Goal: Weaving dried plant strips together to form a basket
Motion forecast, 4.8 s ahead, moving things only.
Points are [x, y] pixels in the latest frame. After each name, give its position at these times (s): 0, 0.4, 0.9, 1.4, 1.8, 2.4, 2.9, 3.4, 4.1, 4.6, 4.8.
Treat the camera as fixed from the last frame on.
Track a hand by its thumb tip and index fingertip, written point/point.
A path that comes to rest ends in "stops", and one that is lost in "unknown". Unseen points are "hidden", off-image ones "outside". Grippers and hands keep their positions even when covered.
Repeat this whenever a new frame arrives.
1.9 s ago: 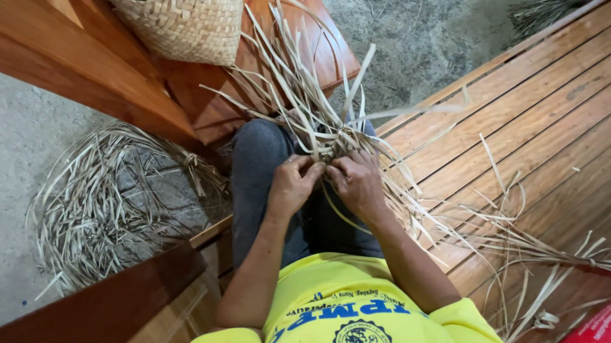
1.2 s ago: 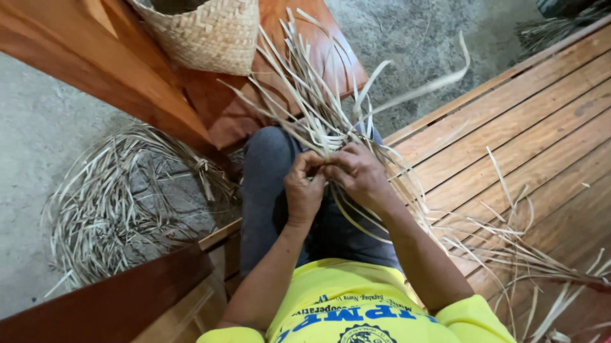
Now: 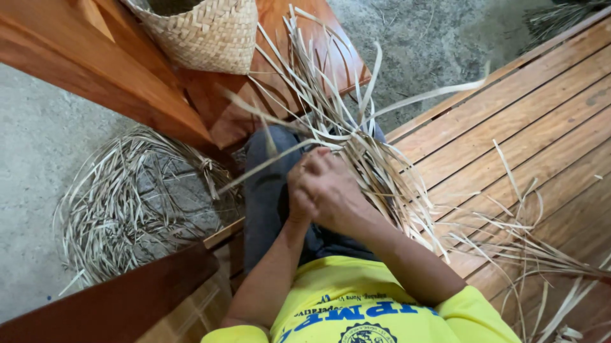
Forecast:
left hand: [327, 167]/[328, 155] [327, 164]/[321, 156] [362, 191]/[370, 189] [326, 162]/[317, 165] [325, 166]/[323, 162] [323, 165]/[323, 160] [317, 167]/[320, 156] [324, 166]/[323, 162] [323, 163]/[328, 157] [329, 165]/[326, 161] [328, 164]/[325, 163]
right hand: [298, 197]/[300, 190] [323, 165]/[327, 158] [331, 164]/[337, 156] [340, 167]/[341, 158] [341, 171]/[334, 156] [333, 157]/[330, 129] [326, 165]/[324, 159] [325, 163]/[321, 158] [335, 169]/[327, 159] [327, 160]/[330, 157] [316, 135]/[326, 134]

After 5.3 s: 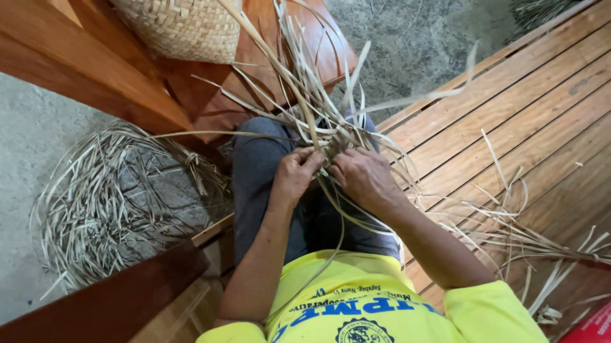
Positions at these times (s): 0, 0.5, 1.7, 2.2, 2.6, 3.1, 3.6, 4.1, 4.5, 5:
left hand: [324, 155]/[323, 152] [325, 149]/[321, 145] [319, 154]/[314, 143] [334, 172]/[333, 183] [312, 148]/[308, 146] [315, 152]/[316, 148] [314, 147]/[317, 142] [316, 153]/[315, 154] [315, 158]/[318, 153] [316, 154]/[315, 148]
right hand: [330, 170]/[340, 169] [324, 153]/[326, 148] [265, 251]/[256, 246] [322, 145]/[325, 145] [323, 146]/[324, 143] [321, 151]/[322, 140] [327, 163]/[322, 157] [328, 169]/[323, 165] [324, 155]/[318, 148] [324, 139]/[326, 142]

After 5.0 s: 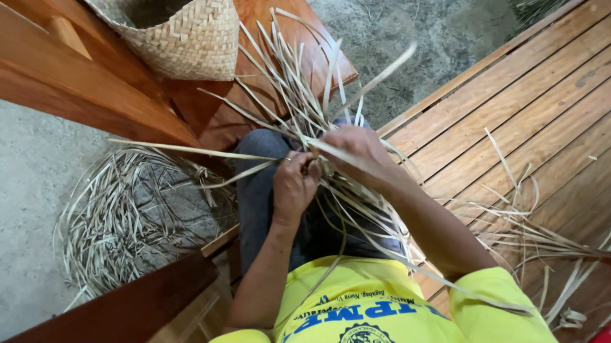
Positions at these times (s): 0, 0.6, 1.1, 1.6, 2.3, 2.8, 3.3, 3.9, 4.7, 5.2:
left hand: [315, 163]/[314, 158] [317, 156]/[316, 155] [313, 161]/[310, 155] [326, 179]/[311, 186] [308, 160]/[307, 156] [310, 164]/[315, 159] [312, 160]/[311, 156] [313, 166]/[318, 156] [322, 159]/[322, 152] [317, 157]/[314, 153]
right hand: [322, 148]/[324, 151] [322, 164]/[322, 156] [318, 160]/[315, 157] [324, 154]/[315, 151] [336, 162]/[314, 139] [323, 156]/[312, 139] [331, 175]/[319, 167] [322, 163]/[312, 153] [327, 171]/[339, 171] [320, 169]/[319, 150]

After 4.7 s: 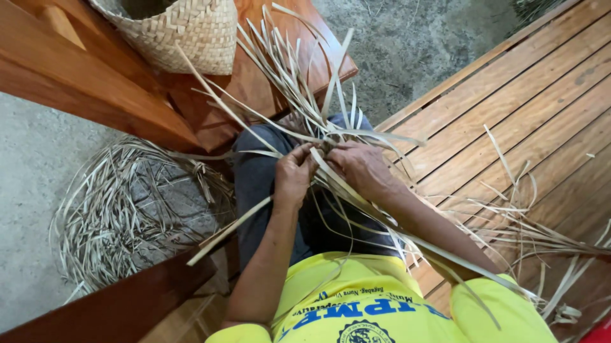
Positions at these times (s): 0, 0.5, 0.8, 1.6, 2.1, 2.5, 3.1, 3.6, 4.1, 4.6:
left hand: [319, 152]/[320, 146] [314, 150]/[311, 146] [314, 153]/[312, 158] [300, 153]/[297, 167] [314, 149]/[304, 150] [305, 155]/[307, 150] [308, 151]/[305, 145] [313, 150]/[320, 144] [316, 154]/[314, 151] [307, 152]/[308, 146]
right hand: [324, 164]/[336, 165] [318, 162]/[316, 143] [324, 166]/[325, 151] [325, 146]/[315, 137] [331, 155]/[306, 128] [320, 143]/[303, 127] [330, 162]/[322, 162] [322, 155]/[313, 149] [318, 115]/[311, 113] [318, 153]/[317, 145]

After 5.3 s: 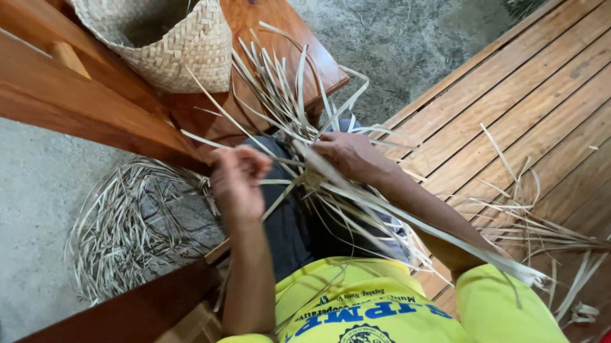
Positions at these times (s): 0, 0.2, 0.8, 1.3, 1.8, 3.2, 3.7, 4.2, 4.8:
left hand: [225, 150]/[262, 159] [215, 221]/[249, 221] [245, 162]/[247, 156] [304, 164]/[305, 161] [305, 164]/[309, 158] [303, 160]/[304, 156] [309, 153]/[310, 159] [278, 147]/[296, 147] [291, 160]/[288, 158]
right hand: [316, 159]/[312, 159] [315, 158]/[313, 154] [315, 151]/[316, 158] [325, 166]/[307, 149] [322, 169]/[308, 163] [316, 171]/[316, 157] [313, 188]/[323, 176] [319, 192]/[327, 192] [424, 267]/[417, 256]

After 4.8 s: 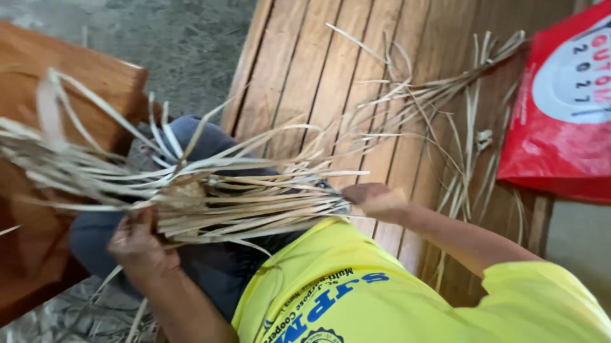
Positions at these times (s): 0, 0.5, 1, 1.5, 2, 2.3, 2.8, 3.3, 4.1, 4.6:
partly woven basket with loose strip ends: [181, 202] [182, 203] [182, 202] [181, 196] [163, 202] [167, 201] [177, 197] [174, 194] [184, 199] [201, 194]
single dried plant strip: hidden hidden [469, 139] [469, 139] [490, 126] [562, 121] [558, 120] [418, 129] [418, 129] hidden
single dried plant strip: hidden hidden hidden hidden hidden [473, 150] [473, 150] [473, 150] [510, 147] [483, 88]
left hand: [147, 209]/[142, 208] [91, 220]/[110, 181] [110, 215]/[146, 198] [119, 210]/[147, 195] [133, 194]/[164, 200] [128, 201]/[142, 204] [142, 189]/[158, 182] [114, 211]/[130, 191] [127, 207]/[141, 200] [116, 233]/[138, 235]
right hand: [349, 204]/[338, 198] [399, 152]/[397, 153] [368, 141]/[364, 135] [457, 178]/[454, 175] [493, 173]/[494, 167] [552, 145]/[552, 139] [540, 142]/[544, 135] [447, 189]/[452, 197] [506, 149]/[504, 144] [468, 99]/[471, 96]

